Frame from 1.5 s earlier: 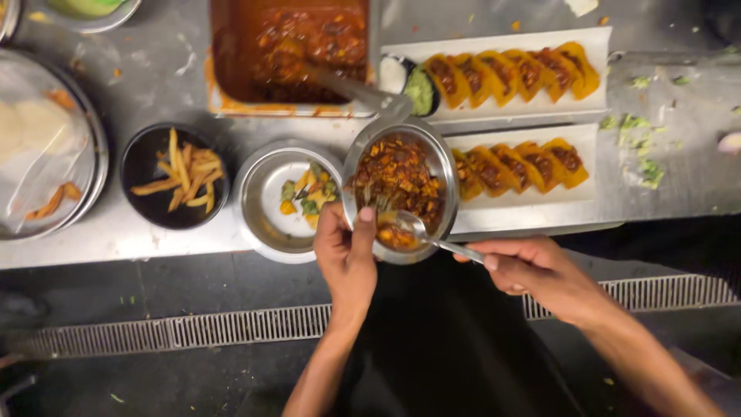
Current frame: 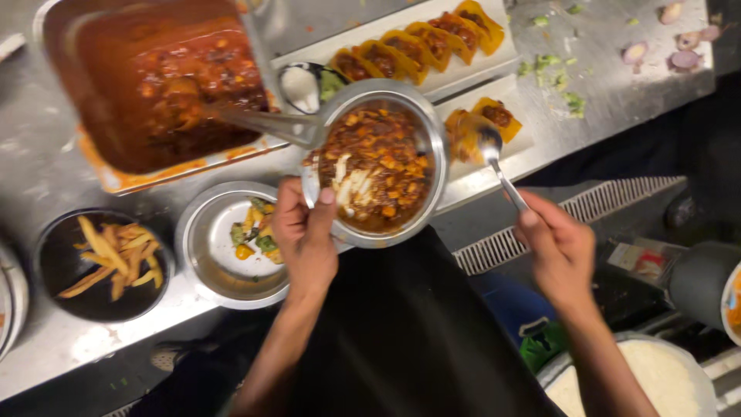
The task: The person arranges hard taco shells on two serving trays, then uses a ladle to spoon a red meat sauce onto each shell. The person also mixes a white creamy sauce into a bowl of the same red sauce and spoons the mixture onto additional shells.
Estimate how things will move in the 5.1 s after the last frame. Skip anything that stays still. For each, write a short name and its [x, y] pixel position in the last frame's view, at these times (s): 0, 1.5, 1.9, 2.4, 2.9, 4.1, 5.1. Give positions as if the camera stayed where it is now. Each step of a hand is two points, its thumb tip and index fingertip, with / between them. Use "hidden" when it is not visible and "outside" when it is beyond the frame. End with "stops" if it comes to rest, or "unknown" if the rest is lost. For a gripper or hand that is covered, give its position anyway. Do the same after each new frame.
steel bowl of red meat filling: [375, 163] [374, 159] [370, 157] [370, 167] [360, 191] [395, 185] [375, 178]
metal spoon: [499, 171] hidden [418, 205] [410, 218] [511, 163] [435, 183] [411, 230]
left hand: [327, 190]/[322, 198] [344, 192]/[336, 207] [339, 192]/[330, 209] [339, 186]/[330, 203] [307, 212]/[302, 216] [355, 207]/[350, 216] [334, 198]/[331, 209]
right hand: [520, 212]/[510, 193] [484, 254]/[466, 224] [480, 263]/[462, 226] [463, 244]/[441, 226] [535, 209]/[530, 189] [471, 240]/[455, 209] [464, 283]/[443, 250]

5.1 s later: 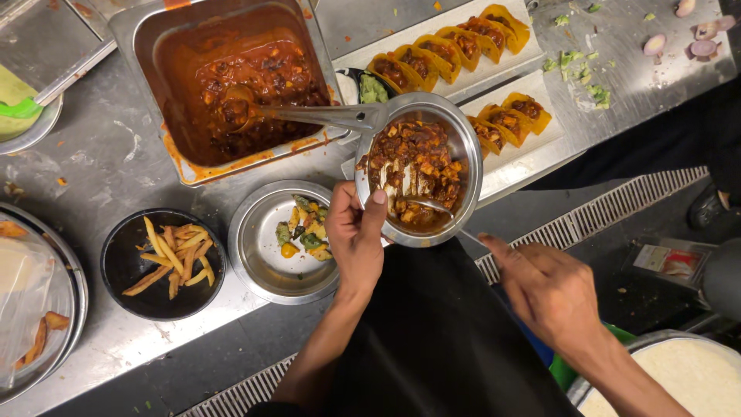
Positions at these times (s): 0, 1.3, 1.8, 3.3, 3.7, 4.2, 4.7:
steel bowl of red meat filling: [418, 170] [406, 170] [413, 170] [429, 184] [425, 185] [413, 182] [384, 206]
metal spoon: [453, 220] [570, 138] [568, 134] [458, 190] [447, 213] [444, 244] [460, 215]
left hand: [380, 191]/[375, 202] [371, 192]/[363, 207] [376, 194]/[368, 209] [384, 206]/[381, 213] [376, 208]/[372, 218] [362, 205]/[358, 217] [336, 228]/[332, 231]
right hand: [509, 269]/[487, 236] [591, 182]/[587, 160] [587, 175]/[584, 155] [509, 222]/[489, 199] [512, 252]/[492, 226] [505, 280]/[483, 254] [513, 243]/[488, 233]

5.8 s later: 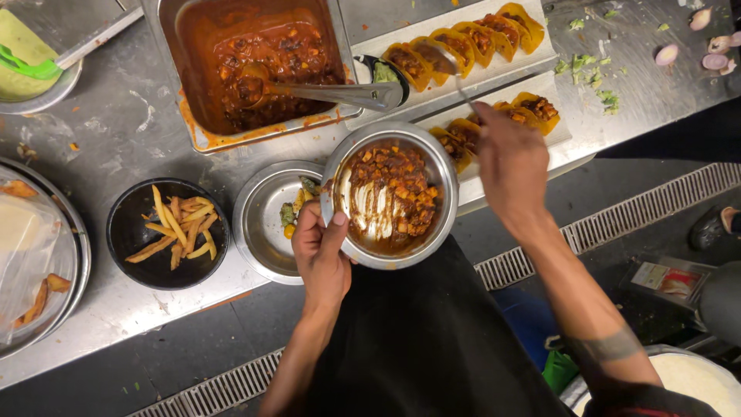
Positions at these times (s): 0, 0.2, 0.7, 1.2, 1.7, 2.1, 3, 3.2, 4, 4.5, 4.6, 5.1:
steel bowl of red meat filling: [389, 195] [399, 186] [414, 182] [409, 180] [403, 193] [402, 188] [421, 178] [419, 178] [421, 180] [417, 184] [419, 186] [397, 191]
metal spoon: [457, 83] [485, 154] [428, 194] [425, 231] [491, 70] [458, 75] [465, 182] [435, 208] [429, 217] [435, 236] [445, 230] [498, 56]
left hand: [339, 214]/[337, 219] [352, 209]/[349, 214] [372, 206]/[368, 215] [367, 201]/[363, 211] [360, 215]/[357, 225] [359, 212]/[356, 223] [384, 204]/[381, 211] [385, 206]/[381, 215] [373, 201]/[372, 206] [377, 203]/[373, 211] [375, 203]/[372, 211] [351, 210]/[348, 220]
right hand: [486, 133]/[479, 106] [517, 193]/[508, 164] [472, 240]/[459, 211] [476, 258]/[454, 247] [511, 116]/[505, 91] [490, 122]/[481, 91] [494, 223]/[482, 192] [484, 249]/[469, 212] [478, 264]/[458, 227] [490, 271]/[466, 247] [498, 258]/[473, 237] [521, 112]/[517, 75]

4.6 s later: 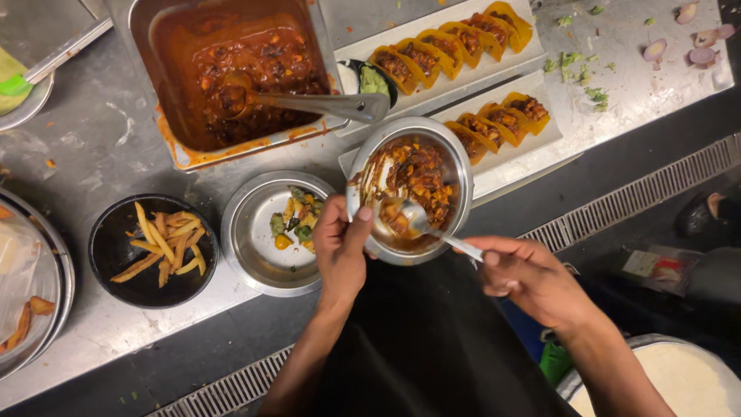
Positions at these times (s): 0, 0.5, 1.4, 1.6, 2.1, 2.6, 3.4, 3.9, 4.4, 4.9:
steel bowl of red meat filling: [410, 191] [388, 196] [394, 185] [393, 187] [392, 191] [391, 193] [392, 198] [401, 181] stops
metal spoon: [438, 234] [486, 56] [476, 65] [473, 65] [469, 62] [478, 59] [498, 55] [445, 187] [437, 224] [428, 230]
left hand: [366, 210]/[363, 218] [342, 217]/[339, 227] [346, 202]/[343, 211] [345, 207]/[344, 215] [345, 209]/[344, 215] [342, 212]/[342, 217] [344, 217]/[342, 223] [356, 209]/[355, 216] [354, 204]/[352, 214] [352, 201]/[350, 211]
right hand: [492, 261]/[467, 240] [511, 113]/[506, 75] [498, 117]/[490, 82] [499, 117]/[493, 81] [496, 107]/[488, 74] [500, 106]/[491, 75] [515, 99]/[512, 74] [494, 235]/[474, 203] [488, 253]/[469, 226] [479, 262]/[457, 238]

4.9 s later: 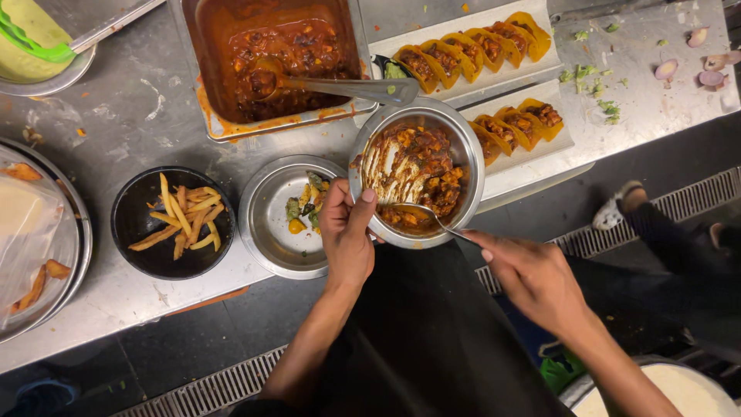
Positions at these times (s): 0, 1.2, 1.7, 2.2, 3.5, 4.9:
metal spoon: [440, 224] [508, 67] [507, 65] [512, 61] [467, 171] [440, 184]
left hand: [368, 190]/[365, 200] [358, 198]/[356, 206] [362, 192]/[360, 196] [360, 196]/[357, 204] [388, 199]/[385, 208] [392, 201]/[385, 216]
right hand: [488, 258]/[468, 232] [532, 113]/[526, 85] [534, 112]/[526, 81] [539, 109]/[534, 74] [494, 213]/[478, 173] [482, 240]/[470, 199]

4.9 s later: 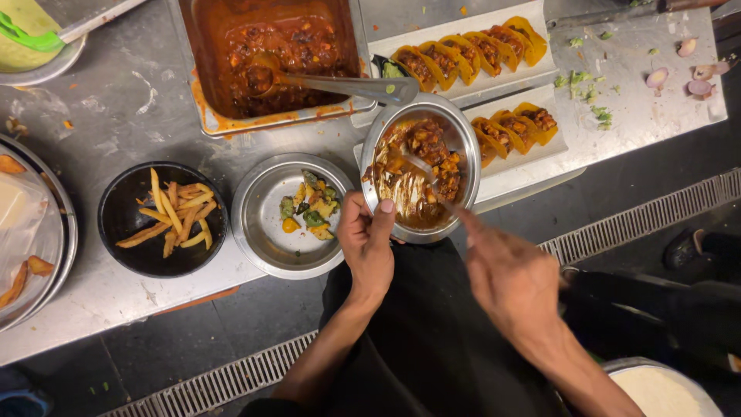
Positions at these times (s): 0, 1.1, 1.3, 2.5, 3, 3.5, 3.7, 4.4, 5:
steel bowl of red meat filling: [420, 168] [406, 181] [409, 180] [419, 176] [443, 166] [425, 171] [425, 170] [420, 173] [416, 177]
metal spoon: [435, 185] [418, 235] [440, 227] [537, 104] [481, 184] [464, 178] [467, 182] [431, 229] [566, 87]
left hand: [387, 202]/[380, 216] [358, 204]/[355, 215] [363, 200]/[361, 209] [369, 200]/[365, 205] [397, 199]/[391, 203] [383, 200]/[380, 208] [380, 201]/[378, 208] [372, 198]/[369, 206] [364, 198]/[360, 199]
right hand: [476, 242]/[465, 201] [463, 266]/[441, 246] [478, 256]/[455, 241] [565, 142]/[558, 120] [519, 228]/[503, 195] [510, 233]/[495, 205] [506, 241]/[496, 208] [479, 265]/[458, 246] [583, 126]/[579, 105]

